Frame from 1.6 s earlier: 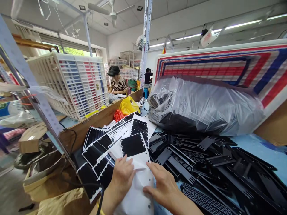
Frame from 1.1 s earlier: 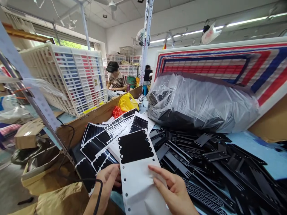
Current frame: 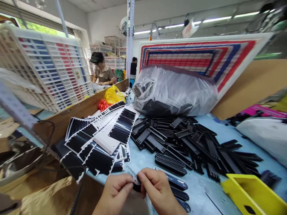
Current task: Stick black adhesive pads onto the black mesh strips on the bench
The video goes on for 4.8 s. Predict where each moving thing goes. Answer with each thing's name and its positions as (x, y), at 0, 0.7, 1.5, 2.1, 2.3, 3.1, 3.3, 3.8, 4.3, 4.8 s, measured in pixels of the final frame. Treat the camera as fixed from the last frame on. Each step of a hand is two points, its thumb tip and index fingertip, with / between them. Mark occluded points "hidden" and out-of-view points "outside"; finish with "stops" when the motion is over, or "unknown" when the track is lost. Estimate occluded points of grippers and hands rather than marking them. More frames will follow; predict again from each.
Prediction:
white backing sheet with black pads: (135, 200) (116, 141) (123, 146) stops
black adhesive pad: (136, 184) (203, 178) (180, 182) (179, 183) (180, 185) (190, 175) (184, 169) (179, 176) (173, 171) (168, 170)
black mesh strip: (170, 167) (170, 167) (170, 167) (170, 167) (170, 167) (170, 167) (170, 167) (168, 174) (170, 172) (168, 173)
left hand: (133, 181)/(137, 191) (111, 123)/(111, 122) (169, 176)/(167, 177) (168, 178)/(166, 179) (168, 178)/(166, 180) (161, 165)/(160, 168) (163, 175)/(163, 178) (157, 171)/(158, 171) (158, 170)/(161, 170) (158, 169)/(160, 169)
right hand: (141, 169)/(141, 186) (216, 185)/(206, 177) (197, 185)/(190, 184) (195, 194)/(187, 192) (200, 198)/(194, 187) (193, 179)/(188, 176) (187, 173)/(183, 171) (184, 180)/(179, 178) (183, 177)/(177, 172) (178, 175)/(172, 171)

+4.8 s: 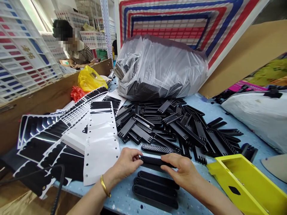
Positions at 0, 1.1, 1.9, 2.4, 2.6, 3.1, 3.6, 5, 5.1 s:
left hand: (142, 162)/(145, 160) (141, 154)/(143, 159) (142, 150)/(142, 157) (143, 153)/(143, 158) (141, 155)/(142, 160) (145, 153)/(142, 163) stops
right hand: (164, 164)/(158, 160) (163, 166)/(159, 166) (162, 168)/(159, 168) (162, 166)/(159, 169) (161, 167)/(159, 169) (161, 167)/(159, 168) (161, 168)/(158, 167) (164, 169)/(159, 163) (163, 168)/(159, 164)

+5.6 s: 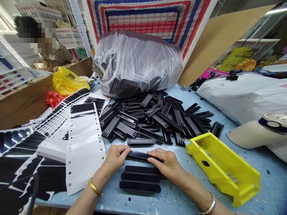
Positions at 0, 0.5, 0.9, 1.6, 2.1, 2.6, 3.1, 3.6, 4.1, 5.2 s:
white backing sheet with black pads: (84, 146) (84, 146) (84, 146) (84, 146) (84, 146) (84, 146) (84, 146) (91, 144) (95, 156) (86, 169)
black adhesive pad: (140, 155) (141, 155) (141, 154) (140, 155) (141, 154) (147, 153) (143, 154) (144, 157) stops
black mesh strip: (140, 158) (141, 157) (141, 157) (140, 157) (141, 156) (147, 155) (143, 157) stops
left hand: (130, 148)/(131, 155) (130, 148)/(129, 158) (133, 154)/(132, 156) (133, 157)/(133, 158) (138, 156)/(135, 152) (147, 155)/(141, 155) (136, 150)/(131, 151) (90, 132)/(84, 118) (78, 164)/(90, 154) (66, 160)/(72, 158)
right hand: (148, 158)/(144, 155) (154, 156)/(150, 152) (153, 153)/(157, 149) (148, 150)/(152, 154) (159, 147)/(158, 156) (154, 146)/(156, 155) (154, 150)/(158, 160) unknown

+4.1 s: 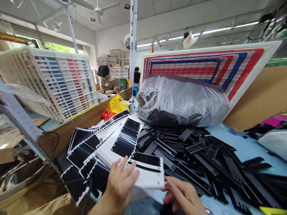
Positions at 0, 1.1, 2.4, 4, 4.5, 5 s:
white backing sheet with black pads: (141, 176) (138, 185) (134, 214) (125, 155) stops
black adhesive pad: hidden hidden (135, 183) (182, 209) outside outside
left hand: (128, 177)/(137, 172) (128, 169)/(126, 169) (137, 190)/(134, 193) (167, 197)/(161, 187) (187, 210)/(180, 198) (172, 195)/(168, 189)

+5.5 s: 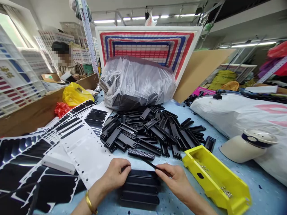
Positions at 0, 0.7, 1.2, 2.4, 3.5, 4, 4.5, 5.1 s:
black adhesive pad: (154, 166) (145, 160) (140, 159) stops
black mesh strip: (141, 154) (141, 162) stops
left hand: (130, 165)/(133, 169) (128, 163)/(130, 161) (128, 162)/(131, 161) (127, 162)/(130, 159) (128, 156)/(129, 158) (129, 156)/(130, 161) (128, 151)/(128, 156) (128, 164)/(131, 163)
right hand: (156, 167)/(152, 169) (150, 161)/(146, 160) (147, 160)/(142, 159) (145, 161)/(141, 162) (145, 163)/(143, 165) stops

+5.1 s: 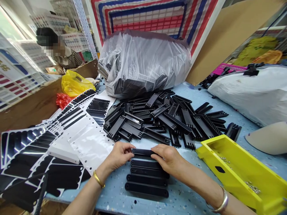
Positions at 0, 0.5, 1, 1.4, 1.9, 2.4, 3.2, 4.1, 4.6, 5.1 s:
left hand: (133, 156)/(137, 153) (133, 156)/(138, 154) (133, 156)/(138, 154) (133, 155)/(138, 154) (133, 156)/(137, 154) (133, 155)/(138, 154) (133, 149)/(137, 152) (136, 148)/(136, 155) stops
right hand: (153, 154)/(151, 157) (154, 153)/(150, 154) (154, 152)/(150, 152) (154, 152)/(149, 151) (153, 153)/(149, 154) (153, 154)/(150, 156) (153, 154)/(151, 157) (153, 155)/(149, 153) stops

